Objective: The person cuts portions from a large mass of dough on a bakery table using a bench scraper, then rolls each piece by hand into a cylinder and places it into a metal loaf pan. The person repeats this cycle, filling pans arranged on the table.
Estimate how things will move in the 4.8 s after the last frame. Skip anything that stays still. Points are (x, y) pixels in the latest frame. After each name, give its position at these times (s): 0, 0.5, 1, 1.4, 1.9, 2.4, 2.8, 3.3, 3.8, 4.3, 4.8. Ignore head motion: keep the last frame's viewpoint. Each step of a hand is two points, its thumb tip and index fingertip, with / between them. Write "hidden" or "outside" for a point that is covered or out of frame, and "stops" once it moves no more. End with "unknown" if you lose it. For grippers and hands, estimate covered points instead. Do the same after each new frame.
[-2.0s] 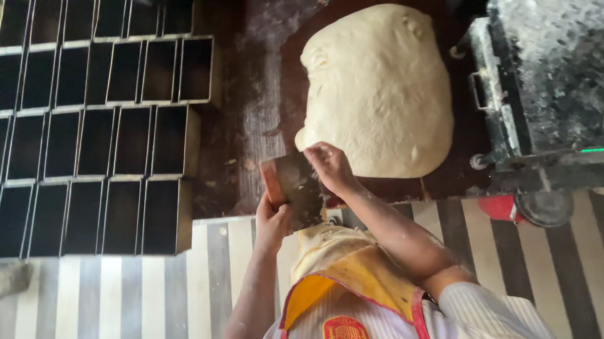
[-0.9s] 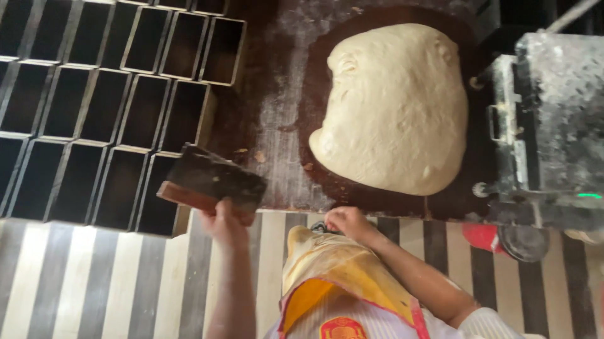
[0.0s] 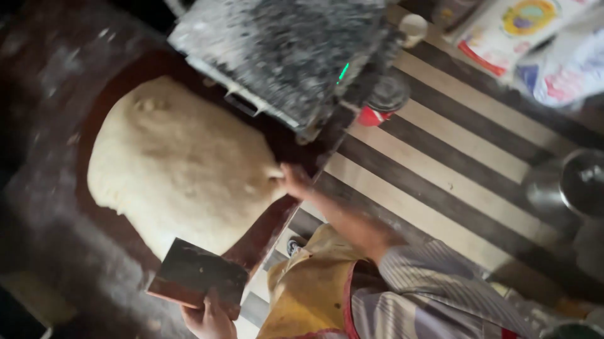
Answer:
bench scraper with wooden handle: (198, 277) (236, 222) (257, 165) (274, 160) (223, 194) (257, 179) (259, 176) (270, 197) (223, 221) (238, 219) (242, 206)
cut dough portion: hidden hidden hidden (277, 201) (270, 195) (283, 198) (308, 101) (271, 42) stops
left hand: (212, 288)/(191, 281) (246, 237)/(230, 235) (249, 185)/(247, 184) (266, 174)/(266, 171) (244, 204)/(230, 204) (275, 191)/(261, 190) (270, 192)/(257, 190) (282, 214)/(265, 205) (235, 237)/(211, 234) (244, 232)/(224, 223) (243, 214)/(226, 206)
right hand: (271, 178)/(279, 173) (305, 166)/(302, 166) (260, 171)/(257, 144) (282, 188)/(280, 175) (292, 181)/(287, 155) (290, 197)/(282, 186) (335, 98)/(330, 57) (289, 149)/(281, 144) (244, 207)/(232, 195) (255, 198)/(250, 190) (262, 198)/(258, 192)

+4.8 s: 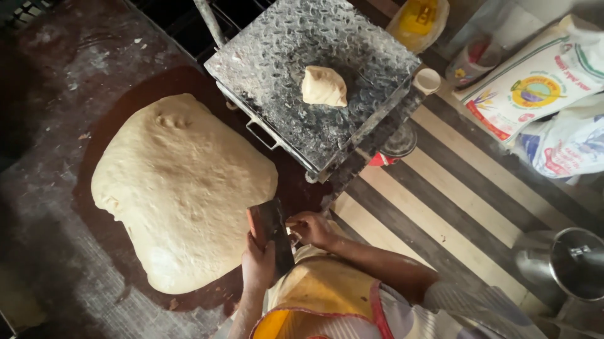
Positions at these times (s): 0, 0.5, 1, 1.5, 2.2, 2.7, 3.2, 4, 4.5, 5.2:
bench scraper with wooden handle: (271, 234) (251, 254) (267, 206) (265, 249) (232, 254) (252, 251) (253, 255) (217, 330) outside (250, 259)
cut dough portion: (324, 87) (324, 87) (324, 87) (324, 87) (324, 87) (324, 87) (324, 87) (229, 216) outside outside
left hand: (271, 242)/(255, 230) (255, 266)/(237, 257) (269, 220)/(259, 212) (266, 257)/(252, 249) (236, 263)/(216, 258) (255, 261)/(238, 259) (261, 268)/(247, 266) outside outside (247, 281)/(238, 262)
right hand: (290, 228)/(287, 221) (268, 233)/(266, 221) (307, 232)/(305, 225) (293, 107)/(297, 85) (284, 211)/(285, 214) (274, 225)/(273, 220) (291, 166)/(286, 149) (211, 221)/(192, 193) (203, 291)/(191, 290) (271, 264)/(271, 252)

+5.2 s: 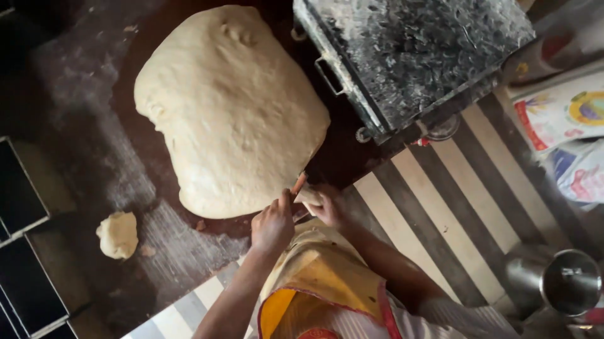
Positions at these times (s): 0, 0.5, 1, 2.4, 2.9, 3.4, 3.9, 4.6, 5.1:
bench scraper with wooden handle: (298, 186) (304, 167) (311, 190) (272, 232) (264, 217) (222, 209) (220, 222) (215, 221) (218, 240)
cut dough portion: (310, 197) (377, 144) (423, 49) (403, 56) (417, 51) (417, 51) (417, 51) (408, 46) (367, 78)
left hand: (291, 206)/(286, 185) (302, 186)/(301, 176) (310, 216)/(303, 204) (280, 243)/(267, 239) (266, 239)/(255, 227) (225, 229)/(215, 224) (222, 240)/(210, 233) (217, 240)/(207, 237) (221, 263)/(212, 259)
right hand: (306, 201)/(313, 188) (393, 160)/(395, 151) (348, 155)/(345, 147) (402, 64)/(418, 37) (286, 197)/(282, 186) (331, 163)/(328, 137) (280, 197)/(285, 180) (390, 63)/(412, 30) (345, 76)/(359, 32)

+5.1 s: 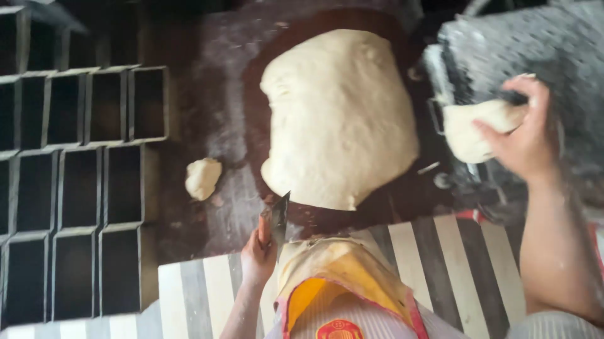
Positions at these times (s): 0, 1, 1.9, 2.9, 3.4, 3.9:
bench scraper with wooden handle: (277, 218) (346, 201) (348, 176) (358, 192) (358, 200) (358, 208)
cut dough portion: (479, 129) (240, 103) stops
cut dough portion: hidden hidden (334, 202) (424, 193) (496, 126) (496, 126)
left hand: (271, 240)/(265, 232) (326, 206)/(331, 195) (333, 187)/(344, 176) (361, 215)/(359, 204) unknown
right hand: (477, 120)/(513, 87) (346, 202)/(362, 184) (355, 224)/(366, 208) (456, 212)/(479, 178) (511, 160)/(521, 145) (442, 211)/(437, 202)

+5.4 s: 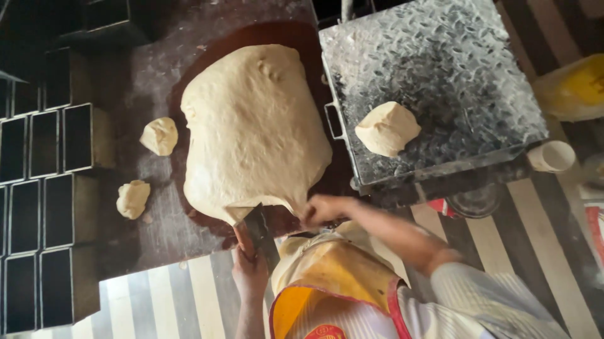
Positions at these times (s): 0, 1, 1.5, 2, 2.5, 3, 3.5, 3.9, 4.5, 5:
bench scraper with wooden handle: (249, 229) (267, 225) (274, 226) (206, 258) (154, 290) (182, 234) (243, 216) (235, 217) (225, 222) (243, 214)
cut dough portion: (387, 129) (387, 129) (380, 123) (235, 181) (160, 211) stops
cut dough portion: hidden hidden hidden hidden hidden hidden (256, 246) (380, 190) (380, 120) (380, 120)
left hand: (260, 249)/(250, 246) (270, 236)/(254, 227) (274, 243)/(266, 237) (211, 275)/(205, 273) (156, 299)/(150, 302) (172, 236)/(172, 231) (234, 233)/(235, 222) (227, 237)/(232, 228) (210, 240)/(210, 234) (240, 222)/(239, 206)
right hand: (307, 228)/(302, 225) (358, 198)/(360, 182) (376, 133)/(387, 118) (166, 229)/(164, 203) (200, 235)/(195, 227) (227, 232)/(216, 222) (238, 251)/(230, 241) (317, 215)/(320, 232) (253, 201)/(257, 185) (276, 204)/(278, 198)

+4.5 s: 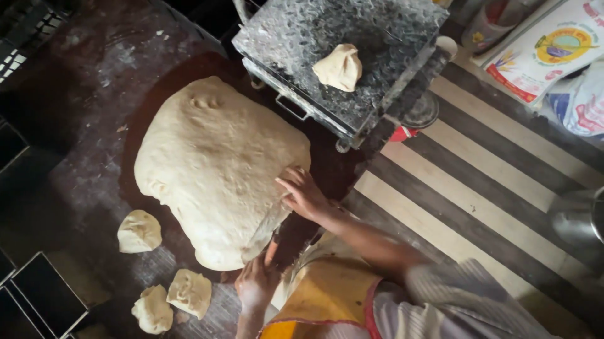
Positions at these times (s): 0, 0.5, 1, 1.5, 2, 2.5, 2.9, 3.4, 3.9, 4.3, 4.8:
bench scraper with wooden handle: (270, 235) (280, 217) (300, 156) (310, 193) (260, 152) (282, 132) (340, 92) (379, 30) (346, 87) (287, 209) (263, 156)
cut dough portion: (338, 68) (338, 68) (338, 68) (338, 68) (338, 68) (338, 68) (350, 50) (392, 11) stops
left hand: (269, 260)/(266, 255) (284, 224)/(272, 214) (304, 167)/(292, 156) (313, 200)/(301, 199) (264, 155)/(243, 154) (282, 138)/(267, 137) (340, 98)/(311, 76) (377, 64)/(361, 19) (344, 100)/(315, 67) (293, 216)/(254, 219) (267, 162)/(229, 165)
right hand: (283, 197)/(279, 178) (299, 192)/(296, 187) (345, 87)/(348, 56) (385, 11)/outside (459, 39)/(454, 37) (430, 38)/(424, 32) (368, 51)/(359, 22) (385, 54)/(379, 48) (402, 103)/(389, 102) (318, 187)/(297, 154) (345, 162)/(336, 154)

